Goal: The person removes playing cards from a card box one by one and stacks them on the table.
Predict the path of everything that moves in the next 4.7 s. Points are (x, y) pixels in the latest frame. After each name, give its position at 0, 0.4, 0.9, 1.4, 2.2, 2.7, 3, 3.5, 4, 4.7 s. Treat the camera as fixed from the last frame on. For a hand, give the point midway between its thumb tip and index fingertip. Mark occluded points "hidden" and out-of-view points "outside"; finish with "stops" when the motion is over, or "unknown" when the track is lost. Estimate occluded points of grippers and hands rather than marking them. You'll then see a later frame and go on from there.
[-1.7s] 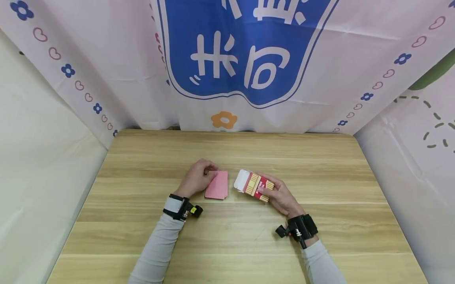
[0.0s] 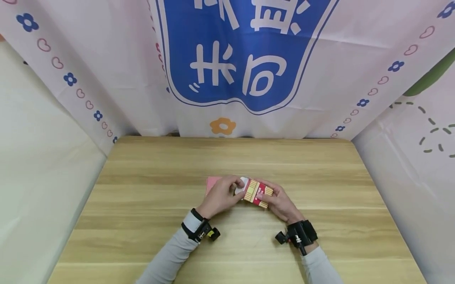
pink-backed playing card: hidden (244, 188) (238, 182) (225, 175) (217, 185) (217, 187) (219, 188) (216, 185) stops
left hand: (238, 191) (236, 189) (225, 181) (211, 169) (208, 172) (209, 175) (209, 176) (209, 174) (211, 173) (236, 186)

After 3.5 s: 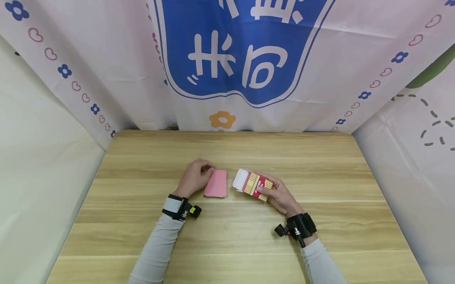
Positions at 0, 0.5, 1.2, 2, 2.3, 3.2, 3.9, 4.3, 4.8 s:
pink-backed playing card: hidden hidden hidden (245, 180) (242, 179) (228, 174) (214, 180) stops
left hand: (208, 169) (211, 167) (236, 180) (236, 181) (231, 177) (214, 164) (209, 165) (211, 167) (210, 170)

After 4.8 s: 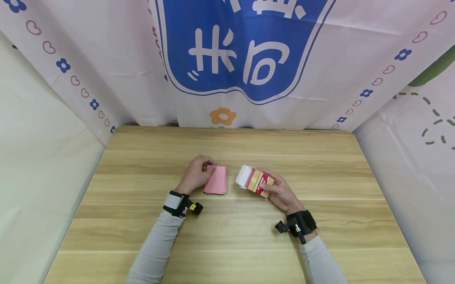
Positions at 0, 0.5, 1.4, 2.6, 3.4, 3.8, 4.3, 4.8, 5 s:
pink-backed playing card: hidden hidden hidden (245, 180) (223, 174) (209, 168) (205, 177) (208, 180) (209, 179)
left hand: (210, 167) (209, 167) (218, 168) (236, 182) (220, 169) (209, 159) (206, 164) stops

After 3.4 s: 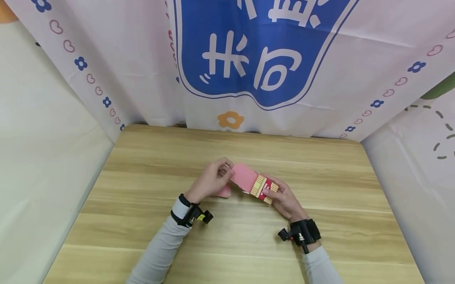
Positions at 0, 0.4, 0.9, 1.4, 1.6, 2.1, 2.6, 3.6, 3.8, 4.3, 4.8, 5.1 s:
pink-backed playing card: (243, 177) (229, 172) (221, 180) (222, 182) stops
pink-backed playing card: hidden hidden hidden hidden hidden hidden hidden hidden (254, 181) (250, 180) (235, 172) (226, 173)
left hand: (227, 171) (216, 161) (213, 166) (213, 168) (213, 168) (214, 170) (214, 169) (244, 184) (244, 183) (236, 179) (219, 165) (213, 161)

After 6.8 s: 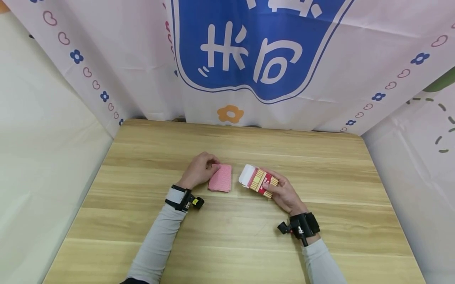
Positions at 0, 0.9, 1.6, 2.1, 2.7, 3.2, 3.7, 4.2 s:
pink-backed playing card: hidden hidden (249, 176) (244, 173) (229, 168) (222, 173) (221, 177) (221, 177)
left hand: (214, 165) (245, 178) (240, 175) (229, 168) (217, 157) (216, 160) (215, 164) (219, 160)

